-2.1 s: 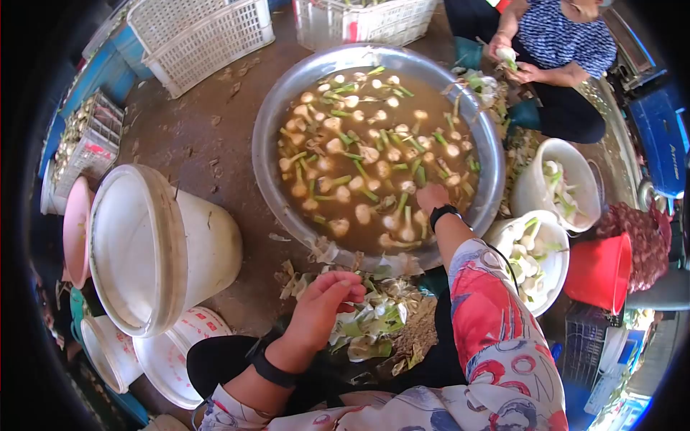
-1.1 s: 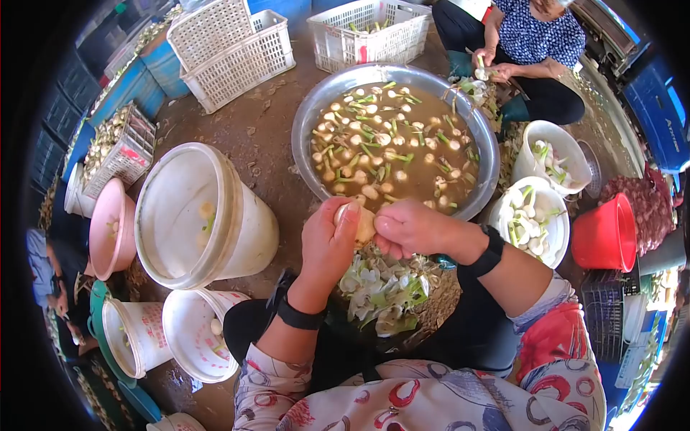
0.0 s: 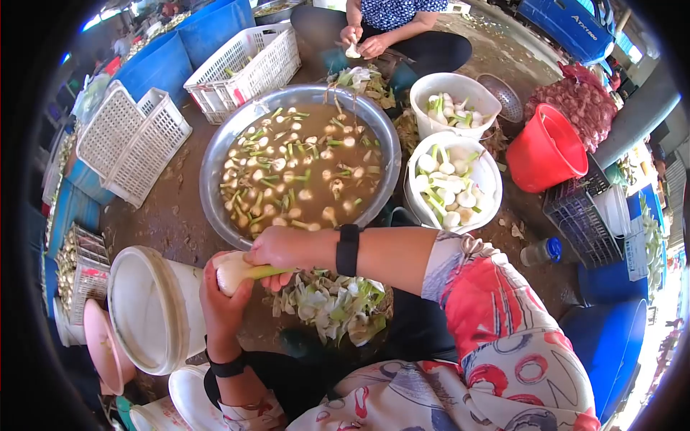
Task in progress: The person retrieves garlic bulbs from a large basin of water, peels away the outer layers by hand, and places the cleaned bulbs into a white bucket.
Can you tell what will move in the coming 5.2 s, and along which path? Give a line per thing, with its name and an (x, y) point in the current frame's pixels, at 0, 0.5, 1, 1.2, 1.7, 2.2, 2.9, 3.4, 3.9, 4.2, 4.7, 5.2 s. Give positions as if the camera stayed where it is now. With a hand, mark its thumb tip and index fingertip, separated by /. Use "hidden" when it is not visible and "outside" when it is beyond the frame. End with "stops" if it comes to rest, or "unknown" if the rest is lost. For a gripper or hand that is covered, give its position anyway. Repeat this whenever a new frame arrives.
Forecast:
garlic bulb with green stalk: (236, 273) (189, 313) hidden hidden hidden hidden hidden hidden hidden hidden hidden hidden
garlic bulb with green stalk: hidden hidden hidden hidden hidden (231, 244) (239, 280) (241, 272) (236, 272) (240, 276) (223, 268) (239, 263)
left hand: (247, 282)/(229, 255) (166, 314)/(174, 302) (139, 321)/(143, 307) (182, 262)/(188, 256) (217, 241)/(223, 236) (221, 244)/(234, 233) (237, 288)/(239, 262) (243, 276)/(243, 259) (238, 274)/(238, 256) (232, 281)/(236, 258) (234, 275)/(223, 253) (245, 265)/(233, 248)
right hand: (247, 258)/(257, 275) (224, 323)/(238, 313) (292, 306)/(306, 291) (294, 252)/(297, 248) (297, 209)/(297, 208) (241, 234)/(237, 225) (275, 255)/(287, 252) (244, 254)/(252, 252) (246, 262)/(251, 258) (283, 224)/(290, 220) (244, 259)/(250, 259) (247, 237)/(255, 242)

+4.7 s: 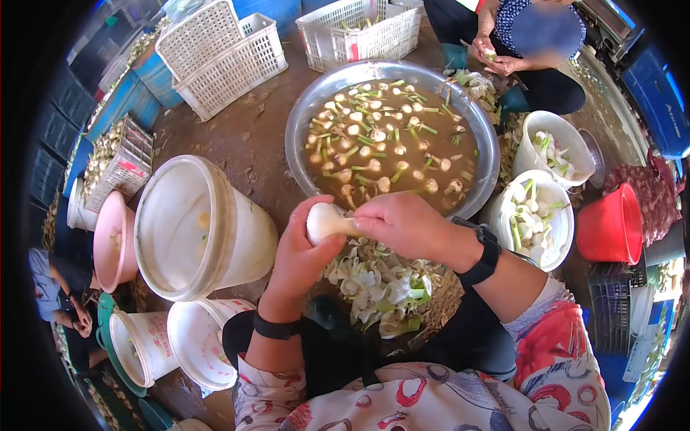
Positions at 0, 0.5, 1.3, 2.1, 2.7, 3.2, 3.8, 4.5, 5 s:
garlic bulb with green stalk: (328, 223) (344, 224) (340, 269) hidden hidden hidden hidden hidden hidden
garlic bulb with green stalk: hidden hidden hidden hidden hidden (318, 174) (355, 239) (344, 231) (324, 233)
left hand: (343, 237)/(331, 206) (353, 228)/(340, 204) (326, 272)/(355, 226) (172, 312)/(173, 307) (371, 230)/(372, 229) (315, 175)/(304, 164) (347, 226)/(348, 218) (331, 214)/(342, 214) (306, 213)/(332, 211)
right hand: (361, 223)/(363, 224) (369, 200)/(371, 208) (430, 179)/(405, 210) (387, 234)/(395, 233) (337, 168)/(339, 170) (318, 149)/(313, 169) (371, 239)/(382, 259) (360, 224)/(372, 228) (358, 230)/(361, 235)

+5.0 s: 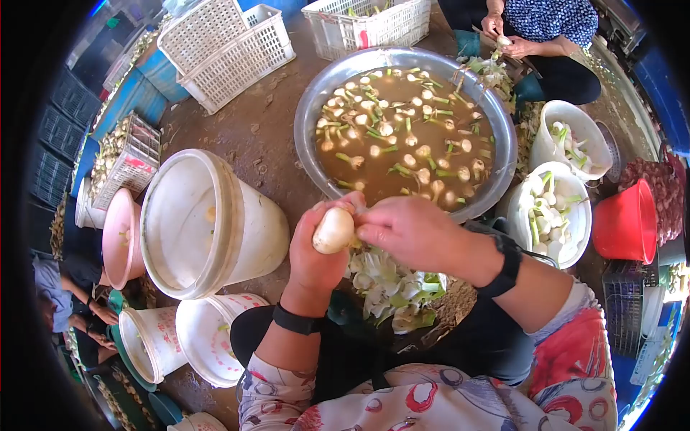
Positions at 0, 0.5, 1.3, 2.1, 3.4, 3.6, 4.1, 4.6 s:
garlic bulb with green stalk: (334, 231) (340, 232) (369, 231) (350, 226) (354, 206) (358, 196) (343, 229) (338, 238)
left hand: (314, 209)/(342, 206) (319, 210)/(353, 209) (355, 210)/(373, 210) (327, 209)/(366, 201) (329, 211)/(321, 189) (302, 203)/(327, 194) (320, 212)/(363, 218) (305, 209)/(358, 228)
right hand: (371, 228)/(375, 232) (372, 227)/(374, 231) (382, 196)/(377, 201) (361, 212)/(379, 221) (380, 229)/(384, 214) (384, 218)/(388, 196) (368, 232)/(357, 213) (374, 211)/(376, 198)

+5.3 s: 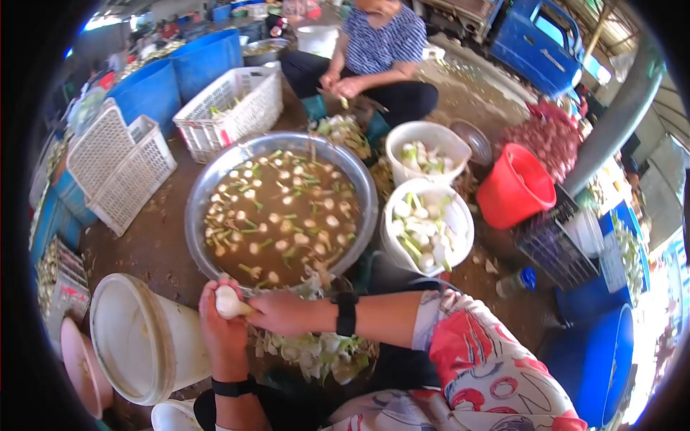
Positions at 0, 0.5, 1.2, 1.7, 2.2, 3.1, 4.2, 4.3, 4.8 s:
garlic bulb with green stalk: hidden hidden hidden (229, 263) (242, 296) (220, 293) (213, 310) (211, 302) (290, 238)
left hand: (208, 288)/(215, 282) (229, 286)/(232, 283) (269, 278)/(274, 277) (229, 264)/(227, 253) (228, 289)/(234, 285) (198, 285)/(220, 281) (201, 296)/(213, 285) (197, 293)/(212, 284) (221, 294)/(229, 289)
right hand: (249, 324)/(256, 321) (338, 206)/(338, 207) (305, 229)/(306, 229) (233, 250)/(225, 245) (251, 289)/(264, 292) (248, 284)/(248, 284) (257, 216)/(252, 234) (264, 285)/(270, 278) (287, 238)/(291, 240)

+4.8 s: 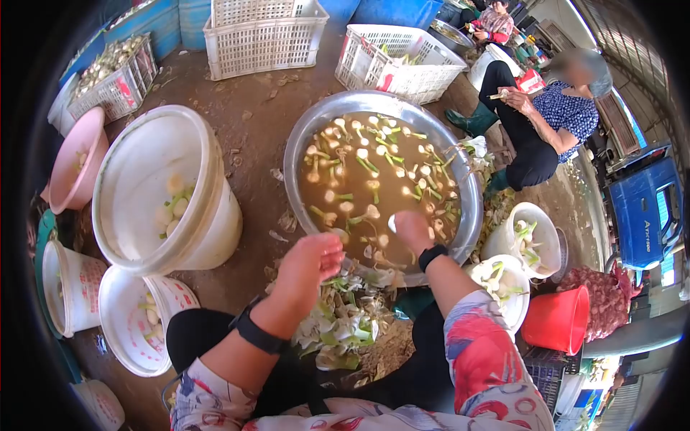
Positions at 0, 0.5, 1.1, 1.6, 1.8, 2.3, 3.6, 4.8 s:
garlic bulb with green stalk: (396, 223) (364, 214) (472, 225) hidden hidden hidden hidden hidden
garlic bulb with green stalk: hidden hidden hidden hidden hidden hidden (358, 214) (348, 287)
left hand: (326, 241)/(333, 239) (340, 215)/(351, 220) (346, 230)/(343, 252) (365, 266)/(365, 257) (362, 275)/(369, 261) (360, 285)/(369, 273) (355, 227)/(346, 209) (311, 263)/(359, 269)
right hand: (394, 221)/(394, 225) (386, 200)/(378, 206) (491, 236)/(483, 237) (545, 266)/(545, 262) (534, 281)/(532, 282) (535, 273)/(532, 274) (360, 189)/(350, 202) (376, 283)/(378, 308)

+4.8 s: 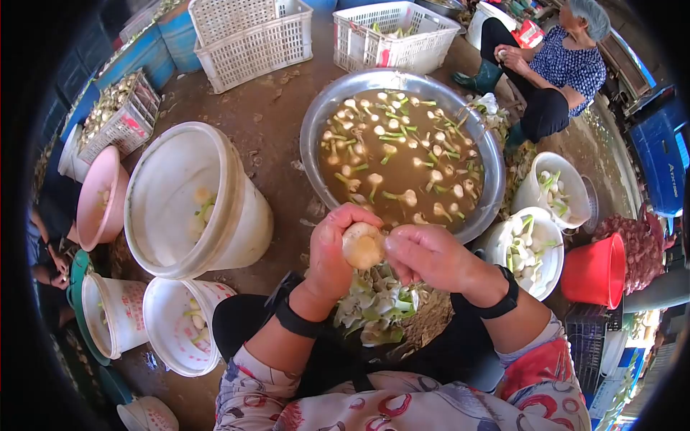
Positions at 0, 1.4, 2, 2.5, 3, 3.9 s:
garlic bulb with green stalk: (363, 246) (324, 220) (354, 232) (384, 233) (356, 212) (371, 214)
left hand: (321, 223)/(374, 229) (308, 199)/(328, 199) (336, 202)/(363, 210) (386, 228)/(397, 212) (367, 215)/(358, 187) (359, 212)/(368, 183)
right hand: (390, 238)/(397, 265) (363, 255)/(361, 250) (382, 263)/(390, 265) (424, 194)/(426, 197) (378, 232)/(371, 240) (389, 227)/(379, 247)

